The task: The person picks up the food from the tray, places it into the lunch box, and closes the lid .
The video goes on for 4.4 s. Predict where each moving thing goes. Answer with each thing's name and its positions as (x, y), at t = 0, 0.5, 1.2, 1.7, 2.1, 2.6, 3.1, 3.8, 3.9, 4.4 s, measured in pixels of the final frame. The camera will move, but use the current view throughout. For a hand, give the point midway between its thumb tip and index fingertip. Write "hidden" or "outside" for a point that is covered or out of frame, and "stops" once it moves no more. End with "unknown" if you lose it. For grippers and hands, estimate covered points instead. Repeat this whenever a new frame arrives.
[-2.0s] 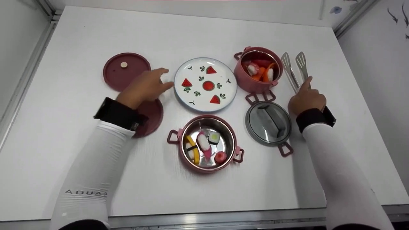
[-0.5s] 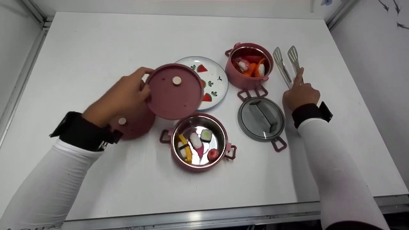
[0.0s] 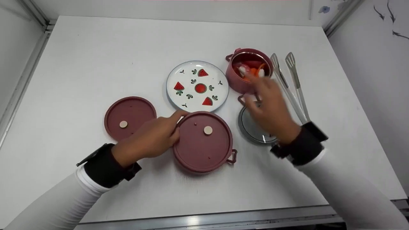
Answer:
dark pink inner lid with white knob: (203, 141) (200, 144) (199, 143) (199, 142) (199, 139) (198, 133) stops
dark pink inner lid with white knob: (130, 119) (130, 119) (130, 119) (130, 119) (130, 119) (130, 119) (130, 119) (131, 120) (132, 120) (155, 95)
left hand: (189, 122) (186, 128) (200, 122) (200, 124) (200, 120) (199, 113) (185, 101) (117, 109) (116, 110) (141, 82)
right hand: (250, 85) (207, 126) (201, 121) (199, 123) (198, 120) (197, 113) (197, 114) (196, 115) (196, 115) (211, 87)

